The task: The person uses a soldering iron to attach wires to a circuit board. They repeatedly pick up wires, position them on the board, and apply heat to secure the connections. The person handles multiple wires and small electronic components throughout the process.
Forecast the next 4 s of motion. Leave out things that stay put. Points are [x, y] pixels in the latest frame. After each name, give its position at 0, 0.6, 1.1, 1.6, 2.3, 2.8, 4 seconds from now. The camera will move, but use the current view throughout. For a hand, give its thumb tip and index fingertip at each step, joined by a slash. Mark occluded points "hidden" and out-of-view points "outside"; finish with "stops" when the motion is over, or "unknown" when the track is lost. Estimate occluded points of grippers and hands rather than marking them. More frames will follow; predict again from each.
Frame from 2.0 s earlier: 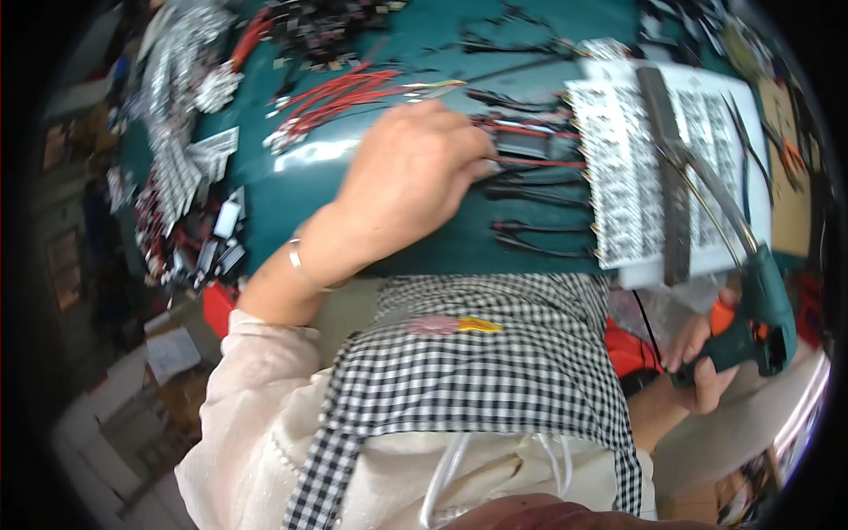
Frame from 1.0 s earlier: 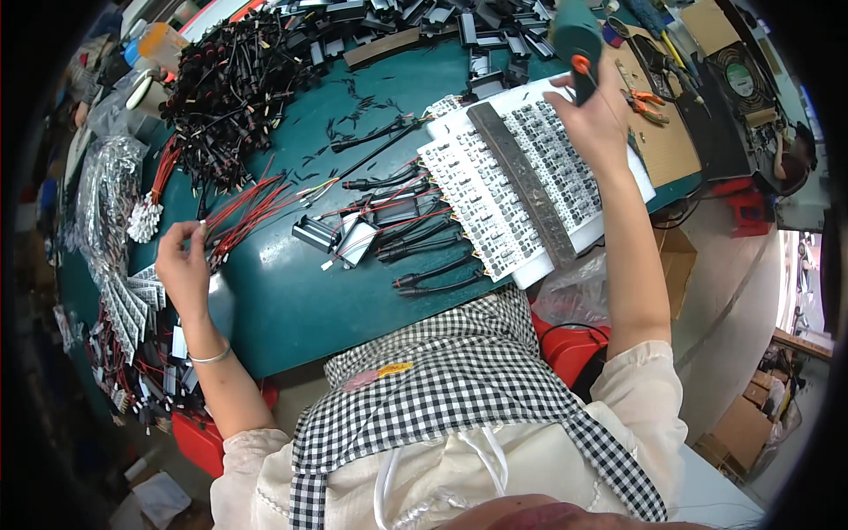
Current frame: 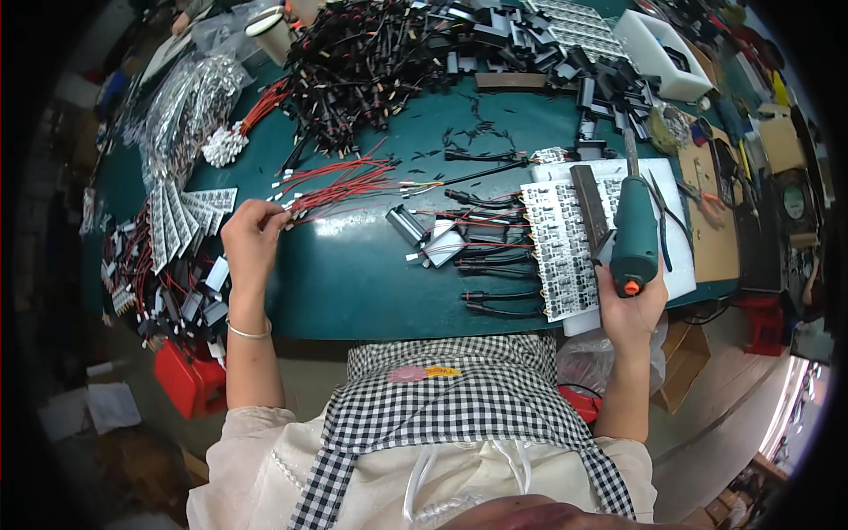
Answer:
green soldering gun: [635, 228] [664, 190] [651, 189] [697, 204] [677, 210] [666, 206] [657, 212]
red and black wire with white plug: [325, 201] [358, 242] [388, 176] [588, 276] [561, 263] stops
black plastic housing: [603, 248] [600, 244] [611, 238] [627, 252] [606, 261] [596, 261] [598, 260]
left hand: [279, 212]/[275, 208] [347, 257]/[340, 237] [388, 174]/[397, 171] [582, 274]/[578, 270] [577, 265]/[568, 263] [575, 263]/[563, 262] [568, 266]/[561, 262]
right hand: [603, 273]/[635, 235] [619, 234]/[659, 207] [627, 230]/[648, 202] [644, 238]/[668, 224] [626, 250]/[658, 221] [614, 250]/[645, 222] [623, 251]/[656, 225]

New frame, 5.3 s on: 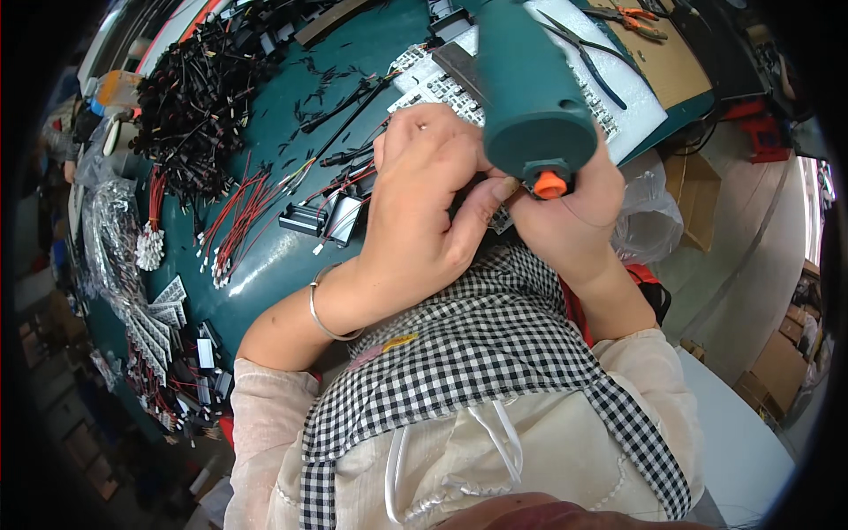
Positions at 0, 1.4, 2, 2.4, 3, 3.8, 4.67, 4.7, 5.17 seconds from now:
green soldering gun: [533, 95] [606, 92] [665, 151] [653, 229] [630, 236] [651, 210] [639, 215] [639, 215] [632, 216]
red and black wire with white plug: hidden [495, 183] [423, 184] [433, 187] stops
left hand: [492, 183]/[486, 172] [488, 192]/[478, 181] [436, 180]/[423, 182] [441, 187]/[432, 186] [436, 185]/[429, 187] [436, 183]/[429, 187] [438, 178]/[428, 179] stops
right hand: [507, 169]/[535, 89] [510, 177]/[534, 142] [605, 239]/[637, 155] [623, 307]/[626, 235] [587, 307]/[604, 245] [614, 283]/[624, 221] [601, 289]/[612, 227] [601, 289]/[611, 228] [595, 303]/[606, 241]

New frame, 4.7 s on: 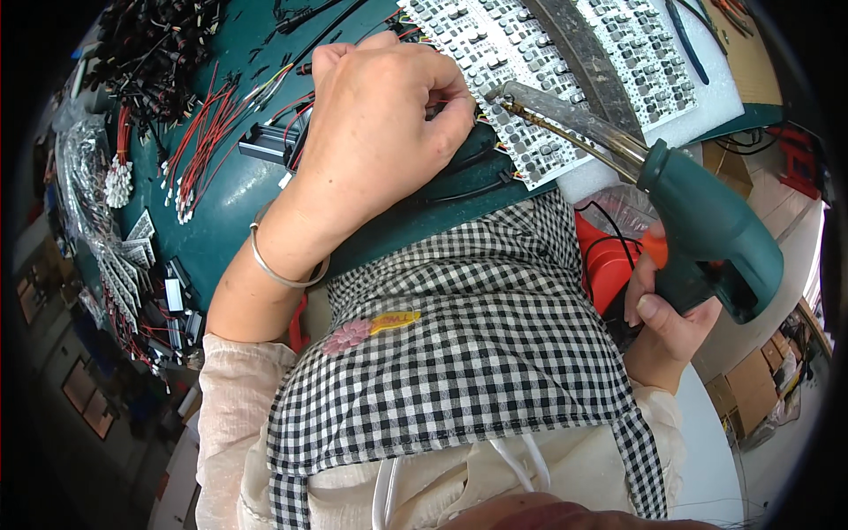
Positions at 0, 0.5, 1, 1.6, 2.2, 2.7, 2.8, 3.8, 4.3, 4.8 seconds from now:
green soldering gun: [705, 219] [696, 215] [773, 200] hidden hidden hidden hidden [633, 9] [669, 31] [674, 27]
red and black wire with white plug: [444, 103] [449, 103] hidden hidden [387, 143] [367, 148] stops
black plastic housing: hidden hidden hidden hidden [356, 139] [360, 162] stops
red and black wire with white plug: hidden hidden hidden hidden hidden hidden hidden [259, 223] [299, 190] [423, 115]
black plastic housing: hidden hidden hidden hidden hidden outside outside [601, 59] [610, 73] [599, 61]
left hand: [459, 99]/[443, 99] [457, 99]/[440, 96] [455, 95]/[442, 98] [451, 101]/[443, 111] [336, 183]/[335, 173] [177, 183]/[172, 179] [178, 179]/[171, 181] [217, 247]/[213, 242] [282, 234]/[272, 231] [380, 128]/[386, 128]
right hand: [641, 295]/[664, 216] [626, 305]/[656, 231] [714, 292]/[720, 182] unknown

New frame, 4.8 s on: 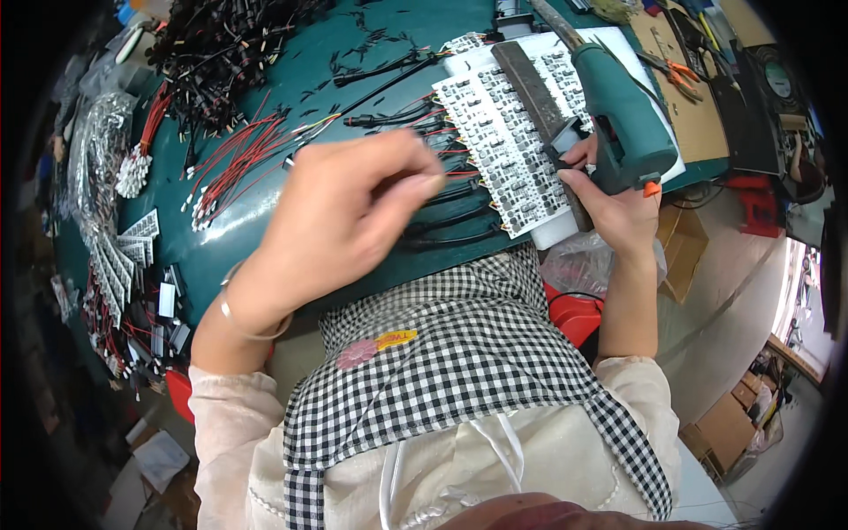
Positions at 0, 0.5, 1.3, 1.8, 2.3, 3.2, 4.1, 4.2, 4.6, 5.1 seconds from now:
green soldering gun: [623, 113] [658, 132] [646, 139] [625, 148] [609, 154] [680, 161] [685, 165] [685, 165] [655, 164] [670, 265]
red and black wire with white plug: [450, 174] [525, 175] [513, 183] [532, 193] [551, 204] [556, 198] [552, 195] [550, 196] [528, 212] [462, 206]
black plastic housing: [566, 143] [562, 177] [555, 180] [546, 176] [553, 165] hidden [521, 233] [521, 232] [468, 251] hidden
left hand: [420, 178]/[423, 179] [524, 175]/[512, 178] [521, 184]/[512, 175] [534, 201]/[543, 165] [540, 189]/[543, 179] [542, 198]/[538, 195] [546, 191]/[541, 192] [546, 190]/[539, 187] [516, 215]/[506, 209] [477, 200]/[467, 203]
right hand: [563, 175]/[582, 144] [561, 212]/[605, 150] [559, 210]/[585, 187] [547, 219]/[575, 164] [534, 219]/[553, 176] [558, 206]/[619, 137] [561, 203]/[632, 145] [562, 203]/[632, 146] [536, 222]/[590, 156] [633, 319]/[644, 255]

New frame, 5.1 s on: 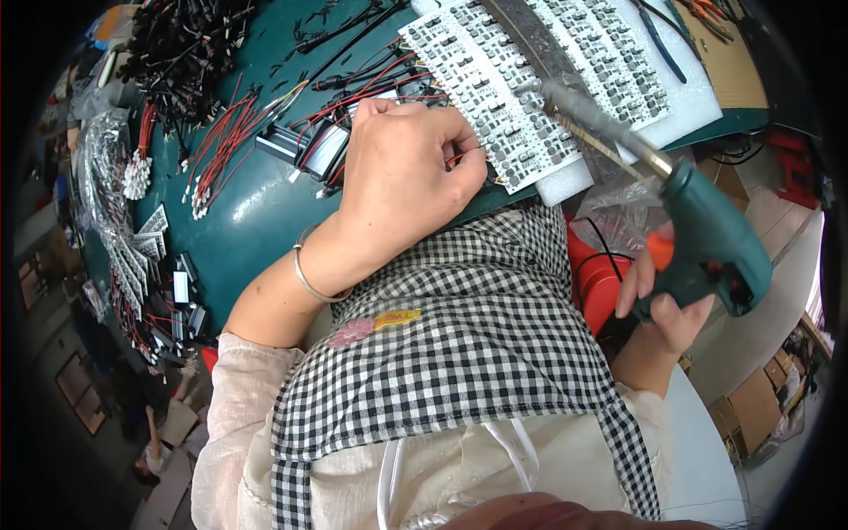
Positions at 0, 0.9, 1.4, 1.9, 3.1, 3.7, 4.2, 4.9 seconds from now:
green soldering gun: [709, 232] [671, 240] [670, 226] [706, 230] [677, 234] [722, 229] hidden outside
right hand: [661, 297]/[678, 216] [627, 302]/[641, 238] [627, 296]/[635, 243] [659, 304]/[663, 227] [625, 311]/[648, 244] [672, 303]/[679, 228] [710, 98]/[749, 74] outside

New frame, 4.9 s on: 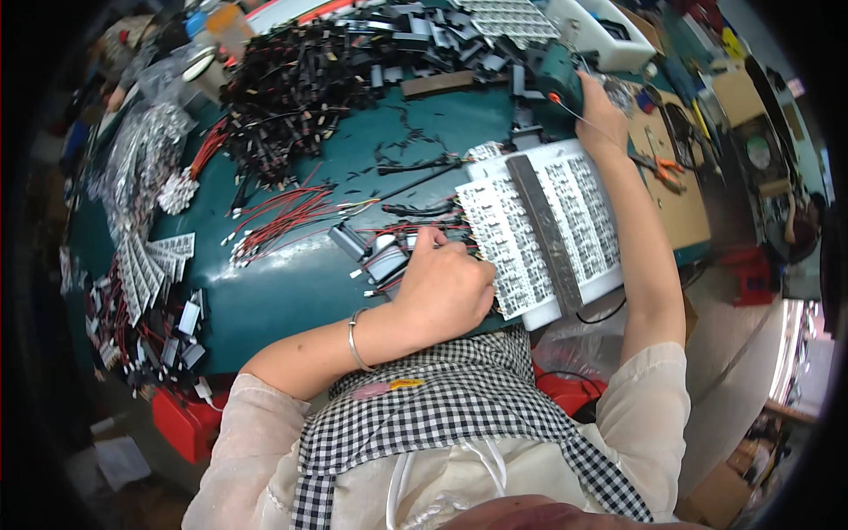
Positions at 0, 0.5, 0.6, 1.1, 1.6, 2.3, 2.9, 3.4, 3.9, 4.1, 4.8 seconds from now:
green soldering gun: [558, 77] [575, 81] [586, 93] [628, 147] [677, 221] [641, 253] [639, 269] [646, 259] [648, 257] [649, 267] [639, 269]
red and black wire with white plug: hidden hidden hidden hidden [267, 237] [311, 324] [474, 255] [273, 171] [412, 251] [463, 276] [477, 279]
black plastic housing: hidden hidden [558, 117] [592, 158] [595, 240] [542, 277] [535, 289] [546, 277] [537, 279] [531, 286] [523, 295]
left hand: [487, 288]/[474, 288] [483, 307]/[481, 299] [471, 304]/[470, 295] [345, 266]/[345, 252] [243, 259]/[238, 259] [312, 327]/[305, 315] [457, 251]/[450, 254] [274, 173]/[273, 175] [403, 254]/[401, 253] [479, 275]/[471, 278] [486, 279]/[479, 282]
right hand: [587, 109]/[579, 71] [597, 112]/[593, 75] [600, 125]/[602, 87] [604, 169]/[628, 144] [607, 258]/[641, 219] [553, 298]/[597, 243] [548, 308]/[591, 252] [560, 295]/[606, 240] [548, 296]/[601, 237] [547, 303]/[604, 241] [534, 314]/[582, 251]

